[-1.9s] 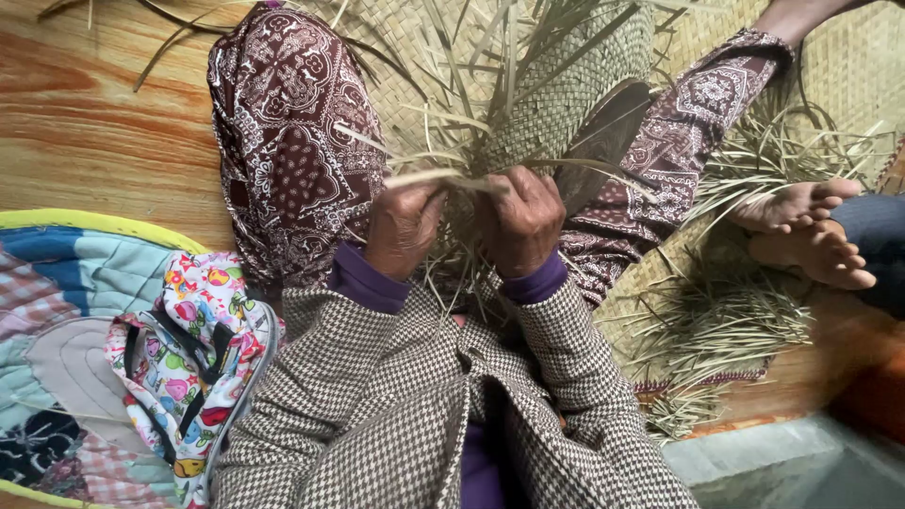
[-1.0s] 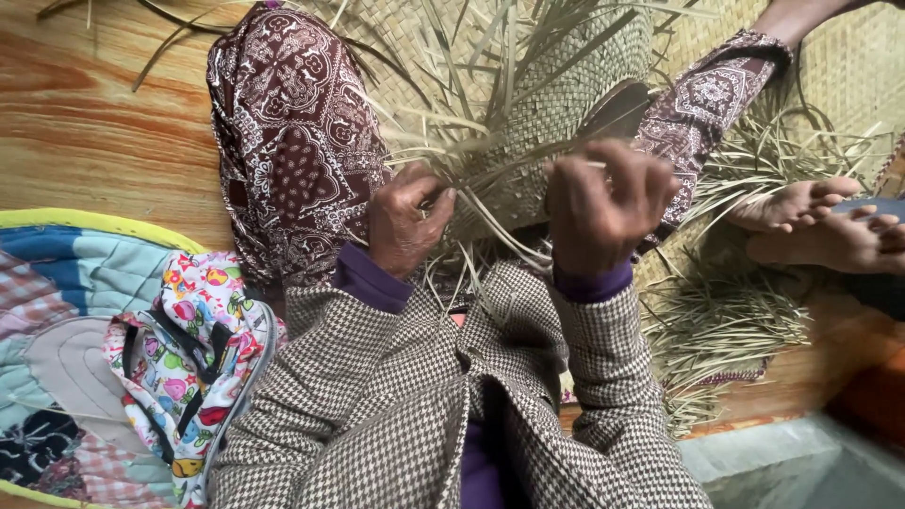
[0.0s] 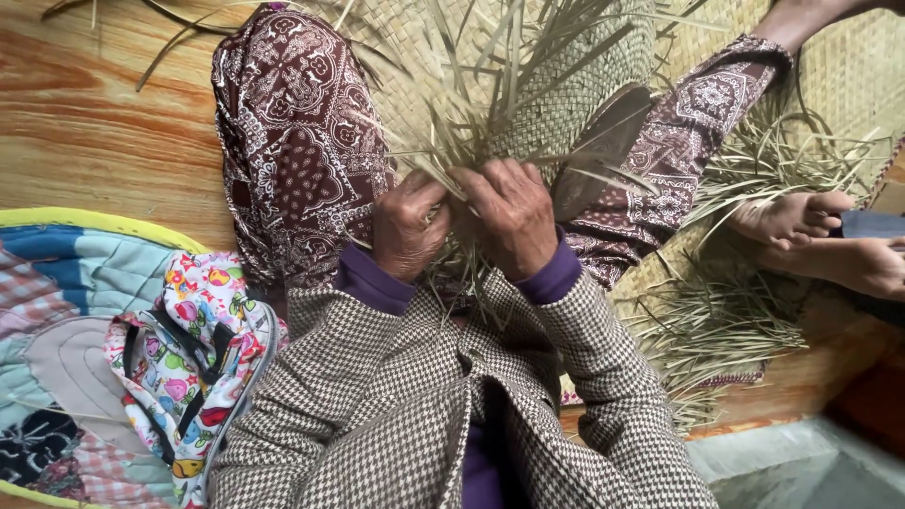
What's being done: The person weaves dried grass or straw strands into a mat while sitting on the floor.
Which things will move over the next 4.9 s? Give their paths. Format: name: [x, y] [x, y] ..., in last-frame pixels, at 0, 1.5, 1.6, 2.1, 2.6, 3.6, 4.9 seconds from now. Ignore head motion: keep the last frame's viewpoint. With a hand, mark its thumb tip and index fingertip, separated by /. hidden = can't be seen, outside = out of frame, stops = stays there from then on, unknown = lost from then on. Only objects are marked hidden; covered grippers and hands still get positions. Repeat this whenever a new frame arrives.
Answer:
left hand: [451, 189]/[459, 188] [452, 192]/[451, 197] [455, 184]/[456, 192] [456, 191]/[462, 191] [454, 194]/[458, 200] [455, 191]/[460, 199] [457, 178]/[440, 187]
right hand: [455, 200]/[458, 172] [469, 198]/[467, 191] [464, 188]/[462, 179] [465, 184]/[462, 172] [478, 216]/[473, 209] [466, 189]/[472, 181] [475, 190]/[468, 181]

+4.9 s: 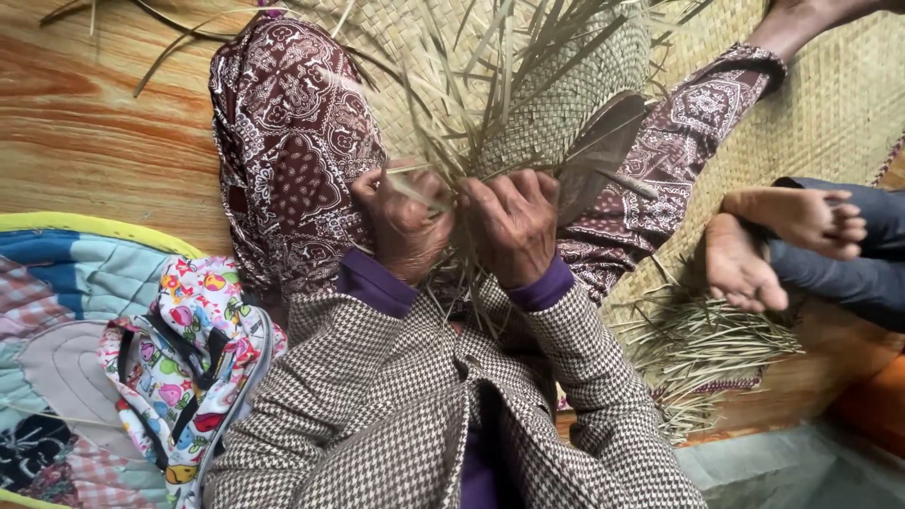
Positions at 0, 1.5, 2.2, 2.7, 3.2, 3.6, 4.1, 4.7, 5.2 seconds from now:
left hand: [453, 182]/[437, 192] [391, 210]/[384, 197] [445, 187]/[442, 191] [444, 183]/[439, 193] [435, 187]/[437, 199] [434, 185]/[437, 197] [441, 191]/[440, 199] [444, 193]/[441, 203] [441, 195]/[445, 197]
right hand: [470, 193]/[464, 185] [471, 203]/[456, 186] [487, 210]/[475, 202] [464, 214]/[447, 199] [467, 209]/[472, 210] [475, 181]/[477, 187] [508, 164]/[511, 170] [469, 209]/[459, 202] [461, 176]/[460, 176]

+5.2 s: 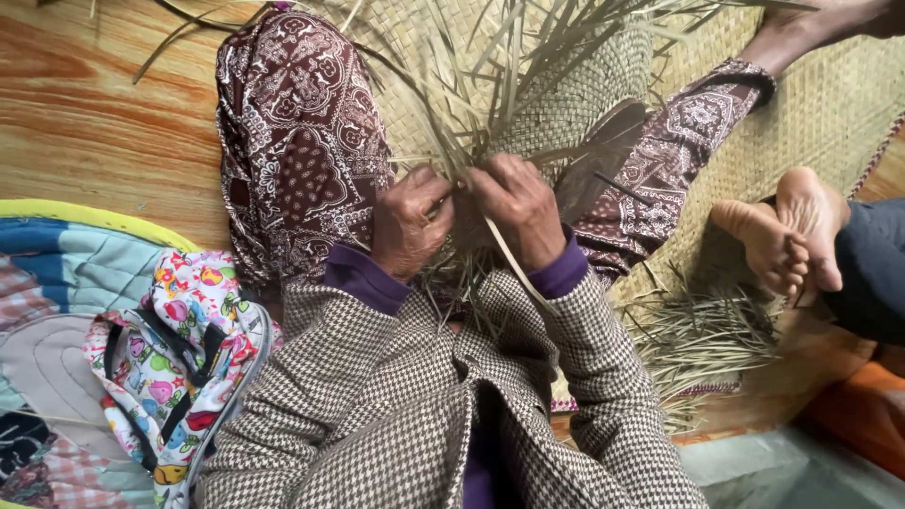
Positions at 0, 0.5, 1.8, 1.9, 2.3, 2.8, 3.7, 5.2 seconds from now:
left hand: [449, 195]/[453, 197] [449, 192]/[453, 194] [456, 185]/[461, 189] [457, 189]/[460, 190] [459, 190]/[465, 192] [465, 186]/[471, 195] [463, 188]/[465, 186] [475, 183]/[462, 175]
right hand: [472, 177]/[470, 176] [471, 217]/[467, 211] [476, 185]/[478, 185] [473, 192]/[480, 192] [474, 188]/[463, 179] [480, 216]/[480, 206] [473, 192]/[478, 187] [499, 221]/[490, 214]

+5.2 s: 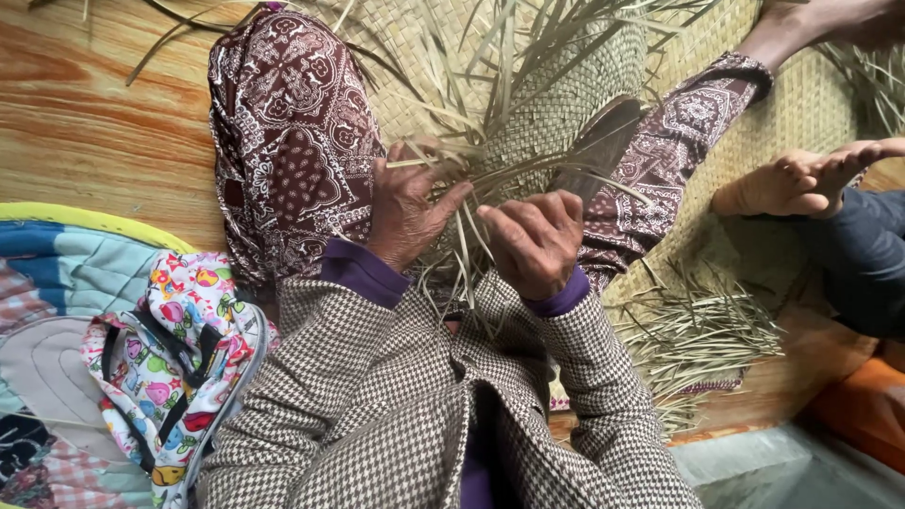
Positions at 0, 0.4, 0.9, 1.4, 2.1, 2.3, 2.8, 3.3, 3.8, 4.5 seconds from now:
left hand: [470, 182]/[456, 175] [462, 180]/[454, 188] [478, 193]/[458, 193] [474, 186]/[465, 190] [433, 215]/[441, 200] [370, 181]/[362, 178] [454, 183]/[445, 172] [446, 183]/[450, 189] stops
right hand: [493, 220]/[485, 213] [472, 191]/[464, 179] [484, 218]/[489, 218] [487, 195]/[480, 189] [472, 190]/[469, 181] [481, 205]/[468, 179] [498, 194]/[488, 185] [482, 204]/[475, 211] [466, 210]/[479, 209] [481, 169]/[491, 178]

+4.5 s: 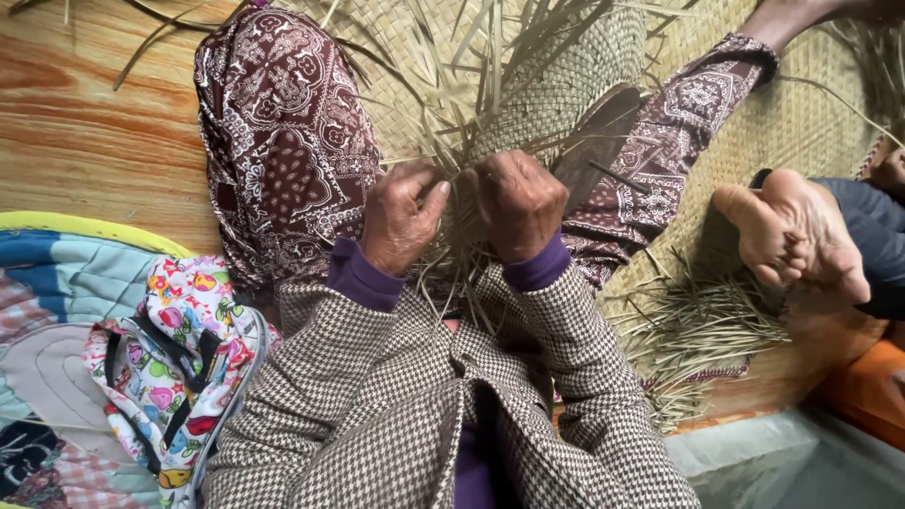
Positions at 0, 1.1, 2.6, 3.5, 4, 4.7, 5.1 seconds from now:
left hand: [442, 182]/[440, 188] [447, 179]/[447, 187] [443, 182]/[445, 185] [443, 172]/[449, 181] [444, 183]/[455, 177] [455, 177]/[455, 184] [446, 168]/[453, 172]
right hand: [473, 165]/[484, 173] [481, 185]/[461, 166] [456, 196]/[458, 190] [455, 173]/[455, 170] [461, 195]/[454, 170] [469, 199]/[468, 183] [468, 171]/[471, 171]

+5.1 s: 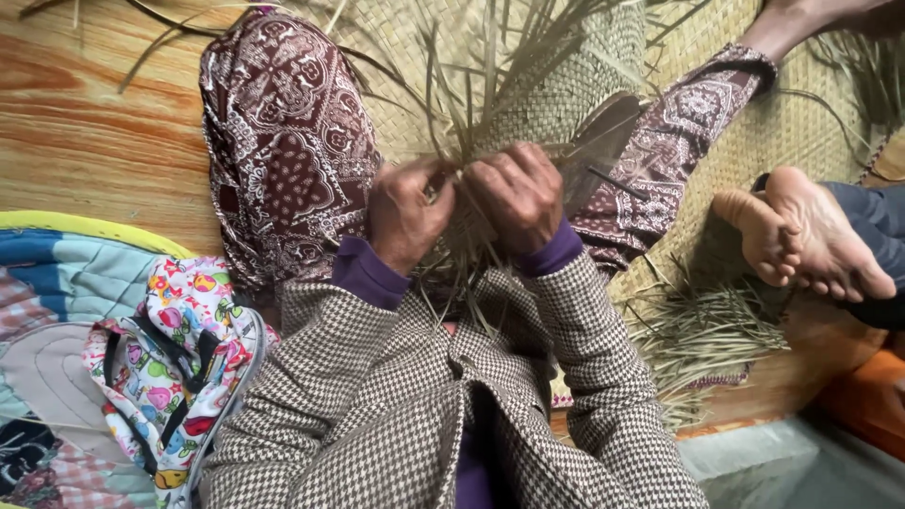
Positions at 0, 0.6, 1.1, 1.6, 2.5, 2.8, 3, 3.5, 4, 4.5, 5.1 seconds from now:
left hand: [447, 170]/[453, 175] [448, 179]/[460, 177] [467, 173]/[457, 167] [462, 174]/[444, 172] [468, 185]/[456, 187] [475, 179]/[464, 180] [469, 182]/[457, 183] [414, 158]/[443, 172] [388, 171]/[398, 158] [434, 172]/[433, 172] [430, 168]/[438, 177]
right hand: [468, 173]/[471, 173] [461, 180]/[471, 171] [468, 214]/[466, 211] [496, 204]/[486, 194] [476, 201]/[483, 202] [517, 208]/[508, 206] [478, 180]/[469, 179] [476, 188]/[458, 175] [466, 185]/[459, 176] [471, 190]/[464, 181] [509, 201]/[495, 191]

